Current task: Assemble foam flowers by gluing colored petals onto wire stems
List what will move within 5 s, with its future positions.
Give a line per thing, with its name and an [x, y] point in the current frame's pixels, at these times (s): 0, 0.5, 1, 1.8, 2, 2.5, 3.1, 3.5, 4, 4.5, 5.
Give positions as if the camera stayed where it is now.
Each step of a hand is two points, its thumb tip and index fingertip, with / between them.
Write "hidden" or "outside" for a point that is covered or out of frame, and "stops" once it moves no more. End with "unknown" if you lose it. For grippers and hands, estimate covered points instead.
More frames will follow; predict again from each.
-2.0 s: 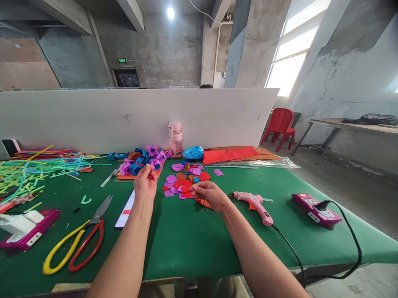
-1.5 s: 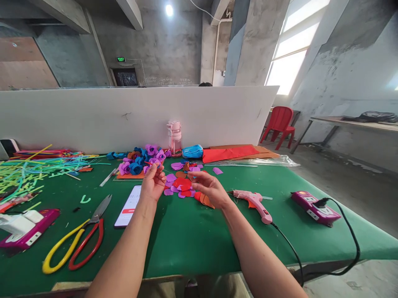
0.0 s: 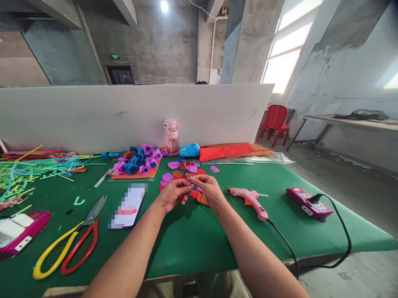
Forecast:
thin wire stem with red tip: [187, 195] [186, 195] [186, 195] [186, 195] [186, 194] [187, 193] [186, 194] [186, 195] [193, 174] [199, 175] [197, 177]
red foam petal: [182, 193] [182, 193] [182, 193] [182, 193] [182, 193] [182, 193] [182, 193] [182, 193] [182, 193] [193, 194] [194, 190]
left hand: [195, 187]/[190, 189] [192, 183]/[188, 185] [191, 181]/[187, 183] [193, 184]/[189, 186] [196, 187]/[191, 188] [197, 188]/[192, 189] [197, 189]/[191, 190] [195, 186]/[191, 189] [183, 173]/[181, 176] [194, 192]/[192, 192] [189, 189]/[189, 191]
right hand: [190, 178]/[189, 181] [201, 176]/[204, 179] [194, 176]/[192, 175] [190, 178]/[188, 179] [190, 178]/[190, 178] [196, 172]/[193, 175] [193, 175]/[193, 178] [191, 177]/[191, 181] [204, 168]/[200, 173] [204, 169]/[201, 174] [199, 173]/[198, 179]

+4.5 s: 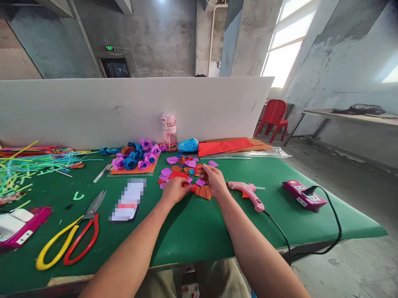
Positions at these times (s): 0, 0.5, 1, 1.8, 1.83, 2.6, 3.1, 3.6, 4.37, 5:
thin wire stem with red tip: [198, 169] [196, 171] [189, 173] [144, 117] [142, 116] [164, 106] [150, 89] [168, 141] [189, 205] [185, 198]
red foam petal: [192, 188] [193, 184] [191, 183] [161, 114] [160, 112] [187, 95] [177, 73] [182, 145] [188, 230] [192, 219]
left hand: [192, 186]/[190, 186] [187, 183]/[188, 185] [186, 178]/[187, 180] [161, 123]/[160, 127] [160, 122]/[159, 126] [184, 108]/[179, 115] [174, 90]/[170, 101] unknown
right hand: [202, 163]/[200, 168] [198, 167]/[196, 173] [197, 176]/[190, 170] [191, 176]/[192, 183] [191, 176]/[191, 183] [184, 176]/[180, 187] [177, 170]/[138, 176] [126, 269]/[112, 240] [195, 224]/[187, 221] [194, 219]/[194, 224]

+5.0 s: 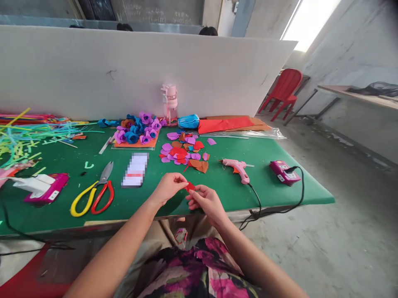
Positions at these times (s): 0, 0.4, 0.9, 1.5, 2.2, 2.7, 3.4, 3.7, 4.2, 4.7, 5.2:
red foam petal: [190, 188] [179, 193] [182, 194] stops
pink hot glue gun: [238, 167] [238, 168] [234, 171] [209, 189] [199, 191] [198, 191] [198, 191] [198, 191] [199, 190] [200, 189] [203, 188]
left hand: [189, 184]/[186, 186] [180, 189]/[178, 190] [181, 190]/[181, 191] stops
right hand: [191, 188]/[191, 192] [243, 171]/[245, 171] [237, 180]/[239, 179] [207, 198]/[207, 198] [199, 200]/[198, 199] [199, 201]/[198, 202] [199, 200]/[198, 202] [199, 200]/[198, 200] [200, 198]/[199, 198] [200, 198]/[203, 202] [202, 196]/[204, 199]

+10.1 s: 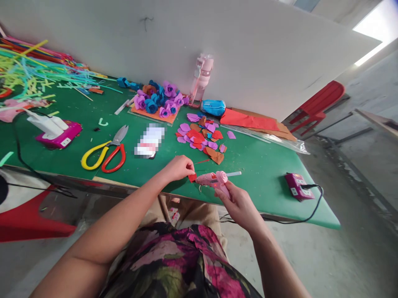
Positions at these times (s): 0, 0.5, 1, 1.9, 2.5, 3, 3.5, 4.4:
thin wire stem with red tip: [199, 162] [200, 162] [204, 151] [214, 125] [207, 127] [208, 131] [209, 133] [210, 134]
red foam petal: [193, 177] [194, 178] [192, 177] [205, 132] [203, 134] [216, 126] stops
pink hot glue gun: [216, 180] [222, 177] [219, 180] [248, 161] [259, 166] stops
left hand: [192, 173]/[193, 175] [192, 173]/[193, 175] [193, 173]/[193, 175] [211, 127]/[206, 129] [205, 129]/[203, 132] [207, 127]/[204, 131] [211, 132]/[207, 135] [211, 135]/[207, 137]
right hand: [217, 189]/[215, 191] [221, 186]/[220, 192] [221, 188]/[218, 195] [254, 153]/[251, 157] [204, 135]/[202, 139] [218, 129]/[214, 130] [216, 129]/[213, 134] [219, 128]/[213, 130]

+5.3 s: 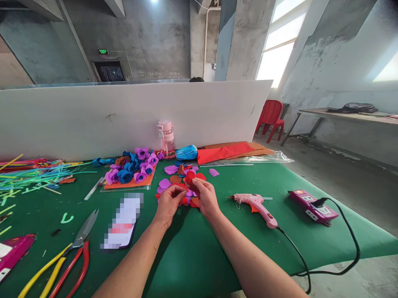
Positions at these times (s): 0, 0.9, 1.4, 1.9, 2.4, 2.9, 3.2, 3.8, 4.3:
thin wire stem with red tip: [188, 189] [186, 189] [188, 189] [189, 189] [187, 190] [185, 189] [180, 187] [183, 204] [182, 203]
red foam petal: [190, 177] [188, 177] [191, 177] [192, 178] [190, 178] [186, 176] [179, 193] [180, 184] [180, 184]
left hand: [189, 191]/[186, 193] [188, 191]/[185, 193] [190, 192]/[187, 194] [190, 192]/[187, 194] [189, 191]/[186, 193] [189, 190]/[185, 193] [177, 184]/[178, 184] [179, 186]/[179, 188] [180, 188]/[180, 187]
right hand: [192, 180]/[189, 180] [189, 181]/[186, 181] [194, 177]/[188, 181] [194, 177]/[189, 181] [191, 179]/[187, 178] [184, 185]/[186, 181] [185, 187]/[188, 181] [181, 193]/[184, 186] [179, 194]/[184, 187]

